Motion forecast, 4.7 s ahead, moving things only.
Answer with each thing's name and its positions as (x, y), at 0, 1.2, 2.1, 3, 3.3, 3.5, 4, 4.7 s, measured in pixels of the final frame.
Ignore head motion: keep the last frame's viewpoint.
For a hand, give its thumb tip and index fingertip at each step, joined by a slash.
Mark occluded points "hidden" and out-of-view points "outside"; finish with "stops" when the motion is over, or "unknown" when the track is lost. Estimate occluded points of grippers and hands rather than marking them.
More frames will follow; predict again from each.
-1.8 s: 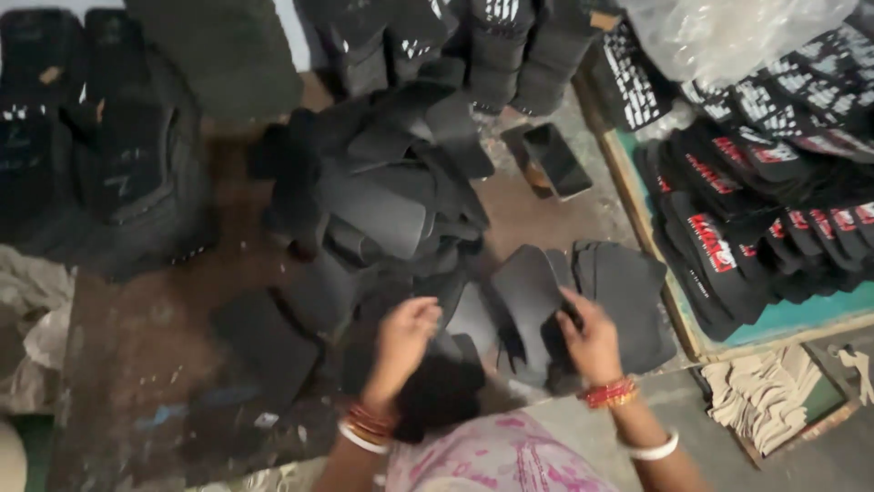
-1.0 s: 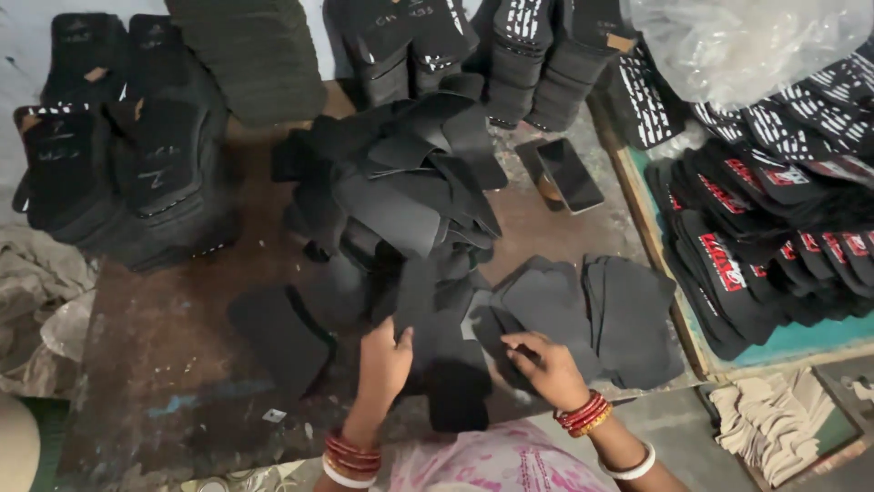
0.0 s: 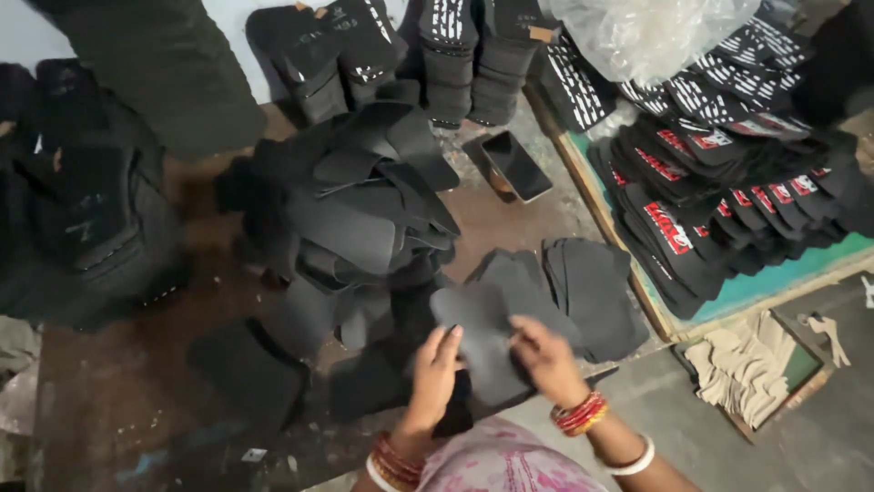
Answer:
black fabric panel: (481, 339) (462, 365) (496, 317) (537, 338) (616, 305) (612, 296) (612, 296) hidden
black fabric panel: hidden hidden hidden (405, 357) (415, 351) (424, 356) (443, 339) (607, 293)
left hand: (449, 332)/(457, 323) (439, 358)/(435, 328) (472, 372)/(452, 322) (377, 342)/(380, 325) (403, 363)/(381, 344) (406, 365)/(394, 344) (429, 318)/(429, 307) (431, 374)/(417, 344)
right hand: (523, 342)/(521, 324) (498, 358)/(480, 356) (533, 312)/(543, 290) (567, 332)/(567, 324) (634, 294)/(655, 268) (582, 304)/(587, 281) (505, 324)/(493, 310) (618, 299)/(634, 274)

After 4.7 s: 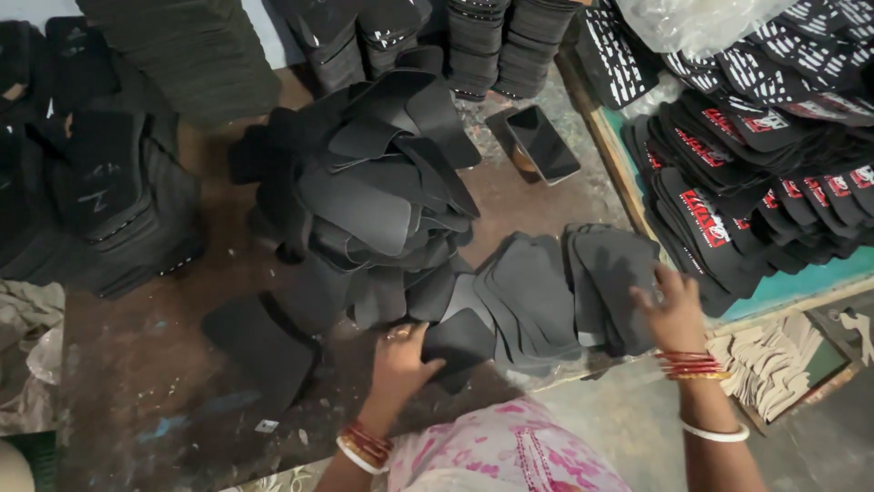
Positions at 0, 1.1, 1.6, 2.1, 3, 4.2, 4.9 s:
black fabric panel: (457, 344) (617, 269) (634, 294) (634, 294) (634, 294) hidden hidden
black fabric panel: (467, 299) (466, 330) (467, 319) (502, 303) (475, 322) (597, 276) (628, 278)
left hand: (436, 354)/(424, 324) (444, 336)/(435, 326) (453, 333)/(450, 319) (479, 333)/(471, 338) (446, 361)/(454, 357) (433, 322)/(432, 305) (376, 226)/(371, 226)
right hand: (634, 290)/(654, 265) (626, 289)/(632, 267) (545, 330)/(539, 313) (510, 323)/(521, 301) (497, 334)/(511, 326) (611, 301)/(613, 284) (608, 306)/(611, 294)

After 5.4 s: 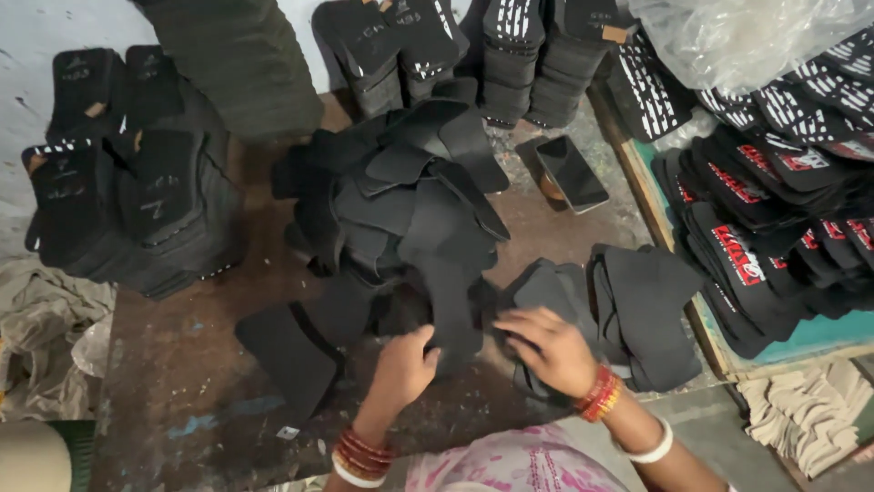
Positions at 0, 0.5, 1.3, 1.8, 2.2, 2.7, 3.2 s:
black fabric panel: (448, 290) (489, 325) (533, 316) (541, 344) (506, 376) (651, 313) (670, 326)
left hand: (437, 342)/(425, 332) (427, 339)/(430, 316) (499, 343)/(496, 358) (504, 369)/(521, 374) (483, 345)/(484, 358) (463, 297)/(458, 285) (459, 297)/(439, 265)
right hand: (516, 338)/(505, 319) (496, 337)/(493, 333) (552, 352)/(552, 342) (568, 343)/(556, 326) (542, 346)/(551, 303) (672, 324)/(676, 308) (598, 266)/(609, 247)

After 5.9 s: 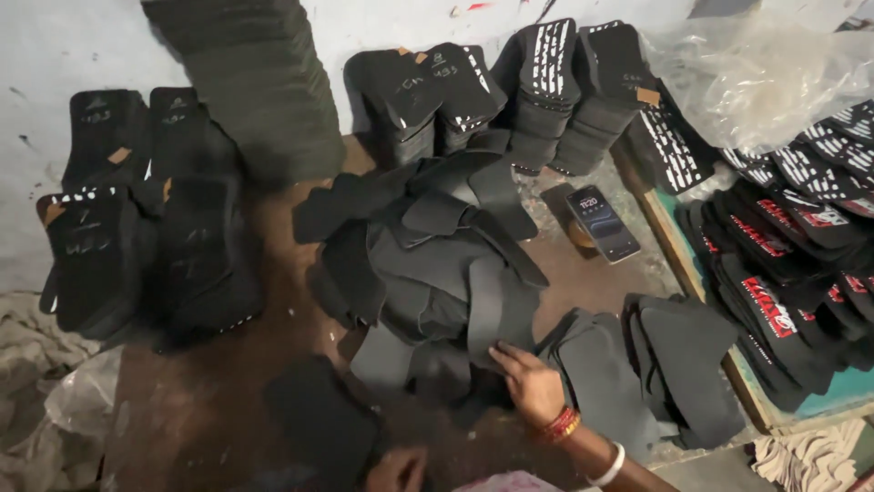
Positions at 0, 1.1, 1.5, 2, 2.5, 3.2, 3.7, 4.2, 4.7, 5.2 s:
black fabric panel: (497, 309) (517, 343) (543, 347) (678, 328) (678, 328) hidden hidden hidden hidden hidden
black fabric panel: hidden (438, 358) (435, 373) (456, 364) (460, 363) (583, 353) (666, 344) stops
bunch of black fabric panels: hidden (421, 279) (421, 279) (421, 279) (421, 279) (421, 279) (421, 279) (368, 295) (405, 410) (466, 393)
left hand: (413, 468)/(414, 456) (439, 397)/(437, 379) (427, 395)/(425, 396) (445, 401)/(449, 391) (465, 393)/(436, 365) (502, 415)/(491, 390) (430, 435)/(433, 424) (396, 437)/(400, 431) (447, 384)/(476, 374) (470, 402)/(504, 360)
right hand: (510, 374)/(496, 346) (536, 362)/(533, 344) (573, 368)/(570, 349) (638, 351)/(638, 336) (607, 363)/(614, 330) (614, 362)/(612, 340) (490, 311)/(490, 292) (409, 297)/(429, 251) (463, 389)/(448, 380) (478, 422)/(490, 394)

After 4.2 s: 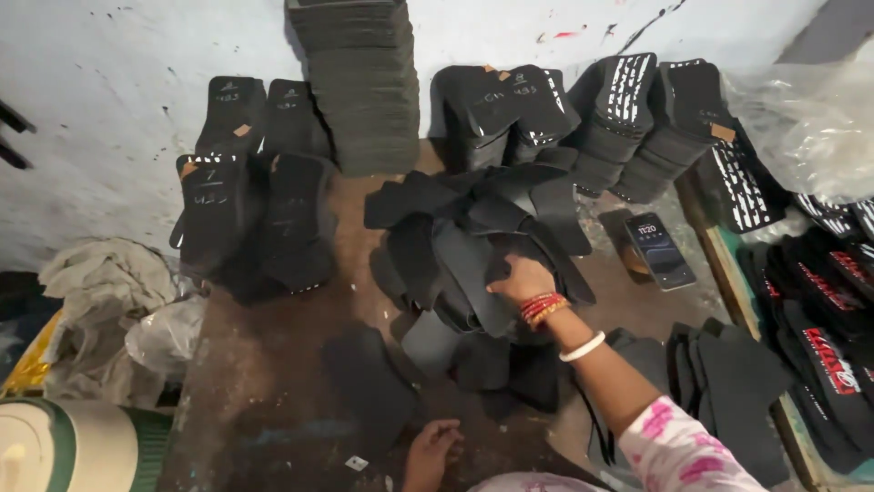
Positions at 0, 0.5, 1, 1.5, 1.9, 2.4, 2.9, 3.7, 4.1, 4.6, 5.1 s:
bunch of black fabric panels: (474, 276) (527, 370) (584, 365) (600, 370) (584, 391) (606, 389) (616, 378) (576, 380) (590, 382) (592, 399) (628, 401)
left hand: (452, 430)/(455, 426) (529, 376)/(554, 373) (554, 393)/(587, 362) (573, 393)/(595, 357) (547, 415)/(551, 407) (568, 416)/(570, 403) (587, 401)/(598, 398) (549, 413)/(560, 398) (566, 399)/(569, 395) (565, 394)/(574, 390) (511, 393)/(517, 383)
right hand: (491, 292)/(513, 253) (552, 378)/(537, 367) (563, 412)/(578, 388) (591, 414)/(596, 395) (635, 412)/(639, 413) (648, 408)/(664, 411) (612, 406)/(640, 363) (669, 387)/(666, 365) (623, 410)/(626, 397) (638, 403)/(639, 387) (597, 334)/(603, 309)

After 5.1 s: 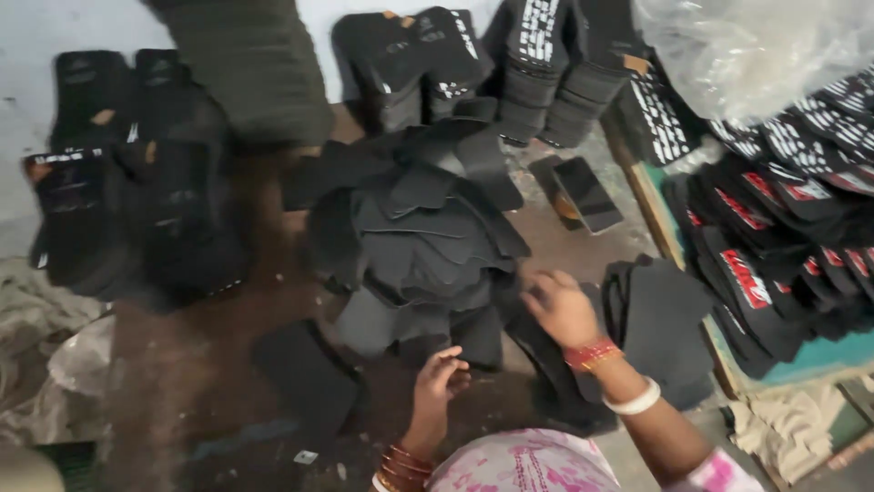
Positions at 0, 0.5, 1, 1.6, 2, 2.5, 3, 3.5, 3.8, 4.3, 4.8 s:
bunch of black fabric panels: (430, 243) (430, 233) (489, 344) (508, 320) (503, 350) (511, 337) (501, 332) (498, 339) (594, 319) hidden hidden
black fabric panel: hidden hidden hidden hidden hidden hidden hidden hidden (422, 243) (419, 237) (450, 258)
left hand: (451, 362)/(457, 350) (420, 363)/(428, 356) (459, 333)/(486, 328) (505, 358)/(505, 340) (496, 362)/(499, 357) (500, 345)/(508, 344) (501, 352)/(506, 354) (486, 353)/(489, 350) (514, 355)/(513, 334) (442, 372)/(449, 365) (446, 355)/(447, 337)
right hand: (528, 295)/(533, 270) (459, 240)/(449, 222) (520, 318)/(491, 318) (541, 361)/(552, 346) (588, 350)/(600, 313) (648, 333)/(659, 329) (528, 374)/(536, 340) (580, 342)/(589, 318) (612, 328)/(621, 310) (465, 240)/(466, 221) (477, 293)/(467, 271)

